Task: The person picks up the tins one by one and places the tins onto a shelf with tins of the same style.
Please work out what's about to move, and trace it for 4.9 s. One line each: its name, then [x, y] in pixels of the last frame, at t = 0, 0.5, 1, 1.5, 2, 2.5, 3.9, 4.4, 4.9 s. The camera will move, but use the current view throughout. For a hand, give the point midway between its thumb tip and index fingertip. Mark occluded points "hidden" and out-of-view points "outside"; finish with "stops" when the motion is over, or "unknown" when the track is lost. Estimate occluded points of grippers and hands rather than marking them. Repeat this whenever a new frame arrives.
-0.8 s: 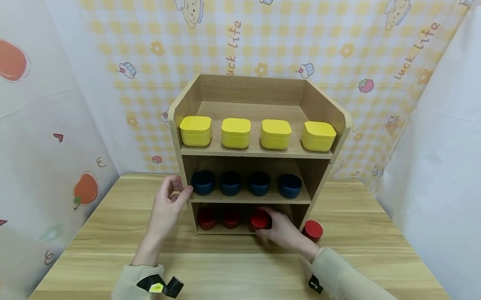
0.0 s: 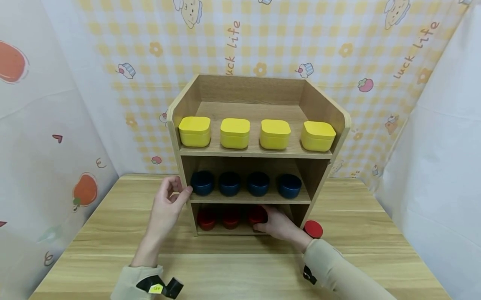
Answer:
right hand: [251, 214] [251, 215] [249, 216] [250, 214] [255, 225] [287, 247] [307, 229] [305, 232] [306, 233]

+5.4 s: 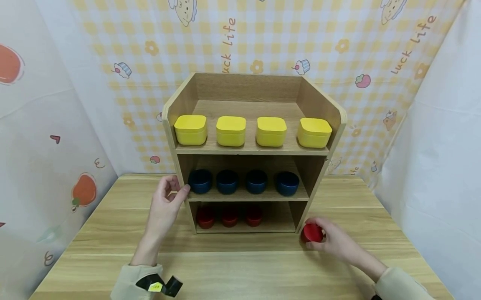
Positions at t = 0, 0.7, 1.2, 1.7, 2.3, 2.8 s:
round red tin: [312, 233] [297, 238] [283, 228] [279, 219] stops
right hand: [304, 238] [289, 240] [276, 230] [274, 217] [271, 213] [272, 212]

